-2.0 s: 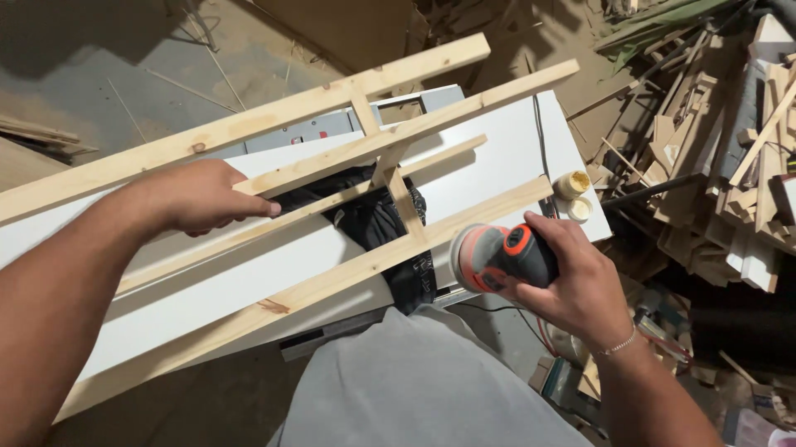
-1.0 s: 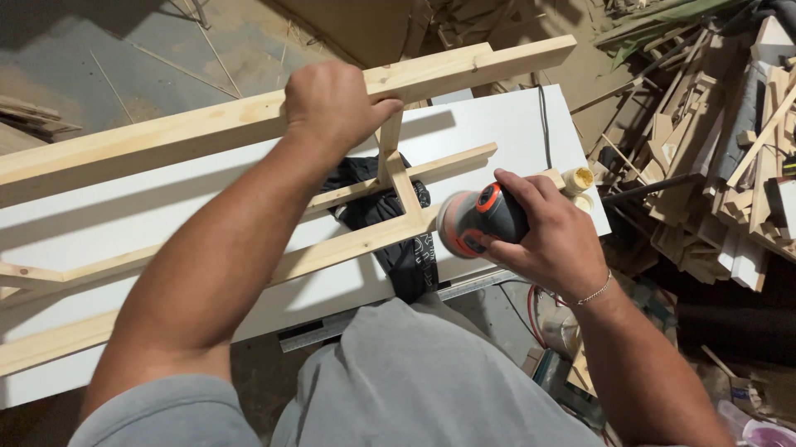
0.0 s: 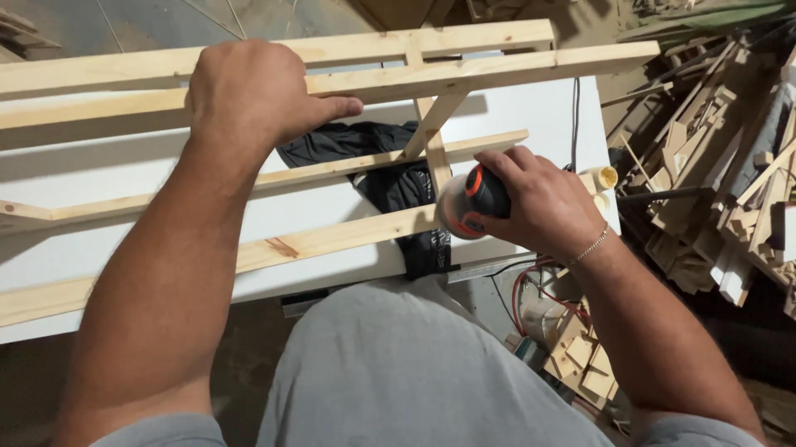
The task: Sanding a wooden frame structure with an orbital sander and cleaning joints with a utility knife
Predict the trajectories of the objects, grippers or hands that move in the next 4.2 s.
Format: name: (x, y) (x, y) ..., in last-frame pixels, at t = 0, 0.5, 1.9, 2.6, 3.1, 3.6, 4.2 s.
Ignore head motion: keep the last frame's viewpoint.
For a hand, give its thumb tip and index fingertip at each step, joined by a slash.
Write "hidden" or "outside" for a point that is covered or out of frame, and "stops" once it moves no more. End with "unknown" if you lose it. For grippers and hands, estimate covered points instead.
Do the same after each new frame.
orange and black orbital sander: (475, 200) (452, 179) (504, 207) (449, 182) (453, 175) (450, 179) (449, 171)
left hand: (366, 105)/(277, 112) (366, 90)/(271, 114) (366, 84)/(272, 102) (360, 83)/(279, 90) (358, 84)/(279, 73) (360, 84)/(276, 94) (360, 84)/(281, 92)
right hand: (472, 222)/(478, 157) (457, 195)/(462, 131) (503, 229)/(510, 159) (451, 198)/(452, 134) (459, 192)/(461, 125) (453, 199)/(453, 132) (449, 191)/(456, 126)

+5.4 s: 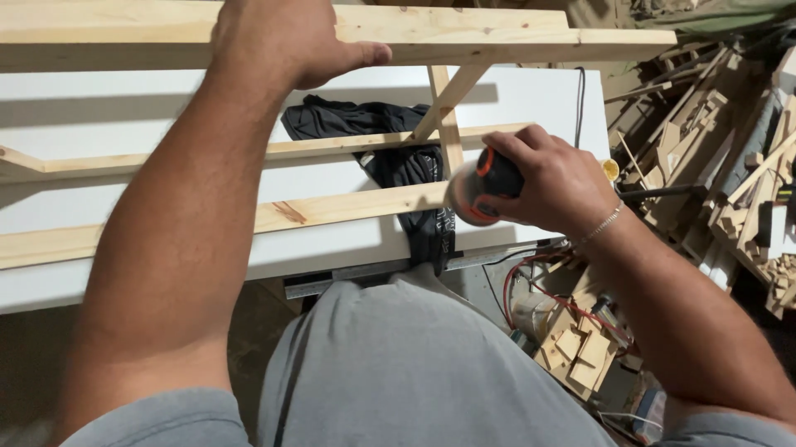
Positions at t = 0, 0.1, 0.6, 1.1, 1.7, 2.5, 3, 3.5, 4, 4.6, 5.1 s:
wooden frame: (305, 143) (302, 144) (304, 143) (303, 144) (315, 135) (329, 138) (321, 136) (315, 135) stops
orange and black orbital sander: (485, 186) (486, 187) (484, 178) (423, 192) (324, 192) (580, 179) (576, 173) (480, 179) (461, 124) (490, 180) (480, 182)
left hand: (396, 52)/(317, 49) (393, 50)/(314, 54) (395, 51)/(314, 56) (396, 51)/(318, 55) (388, 52)/(302, 53) (390, 45)/(296, 67) (395, 47)/(295, 70) (394, 49)/(301, 61) (395, 46)/(306, 47) (394, 41)/(305, 39) (394, 43)/(308, 38)
right hand: (485, 204)/(488, 139) (487, 206)/(487, 141) (484, 198)/(484, 132) (422, 213)/(412, 150) (303, 212)/(308, 151) (563, 182)/(607, 128) (568, 184)/(600, 124) (480, 198)/(488, 131) (461, 145)/(474, 69) (492, 201)/(492, 136) (481, 203)/(481, 140)

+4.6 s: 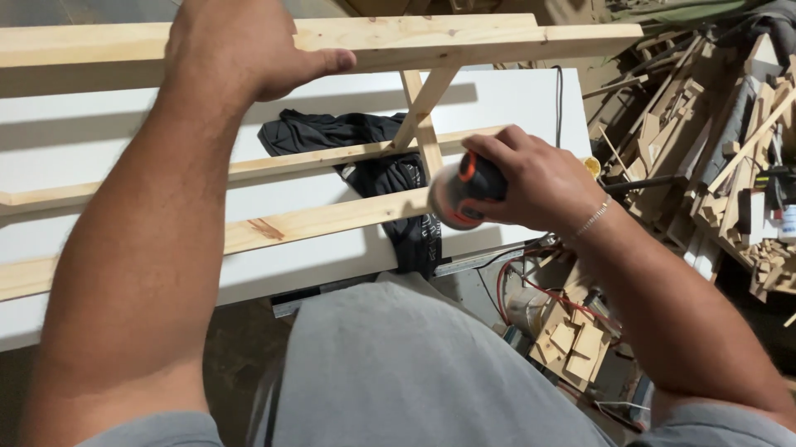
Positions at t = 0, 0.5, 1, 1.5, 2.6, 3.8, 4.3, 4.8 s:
orange and black orbital sander: (466, 190) (457, 192) (444, 160) (445, 160) (460, 199) (504, 203) (412, 192) (507, 190)
left hand: (359, 58)/(269, 60) (359, 60)/(273, 58) (361, 62)/(274, 73) (358, 62)/(273, 68) (356, 67)/(276, 65) (360, 68)/(278, 79) stops
right hand: (470, 210)/(467, 146) (459, 213)/(455, 151) (451, 178)/(442, 114) (453, 178)/(449, 113) (463, 219)/(458, 160) (504, 226)/(507, 161) (416, 212)/(403, 149) (502, 212)/(517, 147)

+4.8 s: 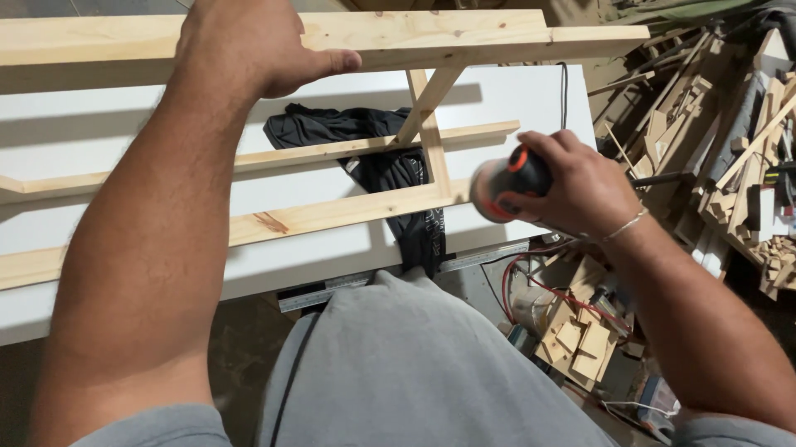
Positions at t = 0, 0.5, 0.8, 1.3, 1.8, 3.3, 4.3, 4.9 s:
wooden frame: (291, 149) (294, 148) (296, 147) (312, 146) (302, 150) (297, 154) (302, 154) (325, 143)
orange and black orbital sander: (511, 183) (507, 176) (409, 194) (363, 211) (583, 184) (465, 192) (552, 254) (459, 235)
left hand: (363, 58)/(282, 67) (362, 55)/(272, 77) (362, 54)/(270, 71) (345, 27)/(266, 30) (352, 30)/(269, 50) (345, 28)/(267, 40) (355, 50)/(270, 69) (341, 43)/(267, 50)
right hand: (507, 204)/(521, 140) (506, 196)/(517, 128) (400, 205)/(399, 153) (373, 250)/(346, 195) (583, 193)/(641, 152) (471, 226)/(497, 192) (565, 261)/(592, 224) (470, 246)/(470, 212)

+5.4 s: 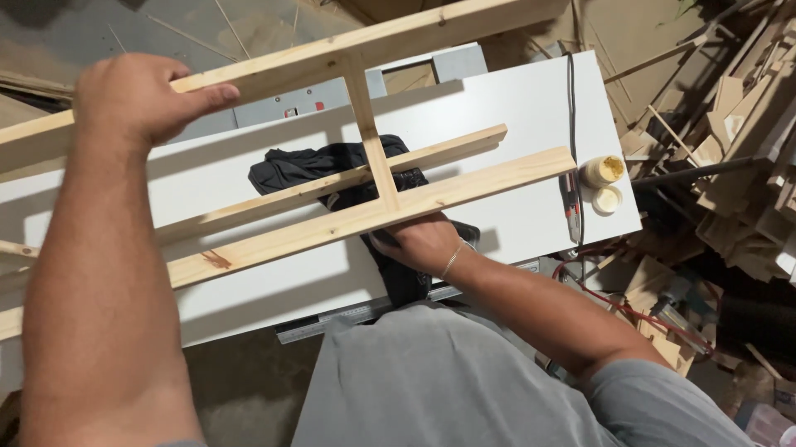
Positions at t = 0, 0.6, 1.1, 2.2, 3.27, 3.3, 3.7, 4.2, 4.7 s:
wooden frame: (255, 201) (259, 198) (256, 199) (273, 200) (256, 192) (256, 192) (260, 185) (258, 190) (261, 192)
black and orange utility knife: (571, 202) (571, 202) (571, 202) (566, 185) (582, 244) (550, 252) (442, 283) (447, 276) (445, 271)
left hand: (239, 92)/(183, 83) (234, 94)/(176, 105) (256, 143)/(192, 151) (256, 184)/(194, 179) (275, 176)/(208, 175) (278, 178)/(208, 178) (293, 208)/(206, 204) (300, 217)/(203, 215) (299, 222)/(204, 217)
right hand: (375, 239)/(379, 221) (382, 242)/(371, 216) (371, 220)/(372, 208) (560, 214)/(571, 197) (521, 235)/(512, 226) (495, 240)/(488, 233) (398, 266)/(391, 261) (400, 261)/(392, 257) (397, 260)/(391, 255)

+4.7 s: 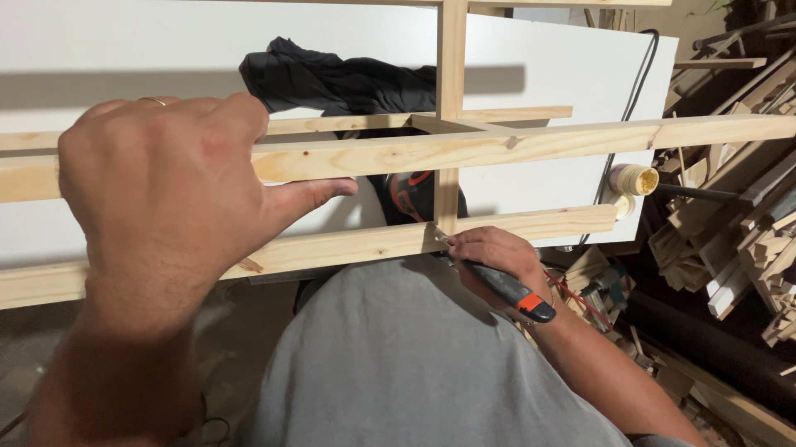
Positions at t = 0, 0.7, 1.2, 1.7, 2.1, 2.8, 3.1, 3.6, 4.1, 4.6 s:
wooden frame: (317, 149) (314, 146) (309, 127) (308, 131) (321, 142) (344, 145) (345, 131) (324, 154) (342, 171) (300, 166)
black and orange utility knife: (504, 286) (586, 249) (500, 274) (510, 280) (545, 280) (596, 295) (624, 269) (715, 270) (592, 228) hidden
left hand: (360, 202)/(226, 168) (355, 187)/(223, 156) (348, 147)/(219, 116) (348, 151)/(222, 113) (356, 182)/(231, 142) (282, 177)/(205, 139) (283, 151)/(201, 116) (359, 104)/(296, 80) (482, 104)/(446, 77) (269, 219)/(174, 116)
right hand: (459, 265)/(452, 258) (538, 235)/(516, 241) (461, 239)/(465, 227) (474, 246)/(477, 229) (496, 241)/(502, 232) (482, 242)/(477, 233) (538, 219)/(547, 221) (630, 244)/(617, 262) (551, 220)/(553, 232) (558, 253)/(588, 201)

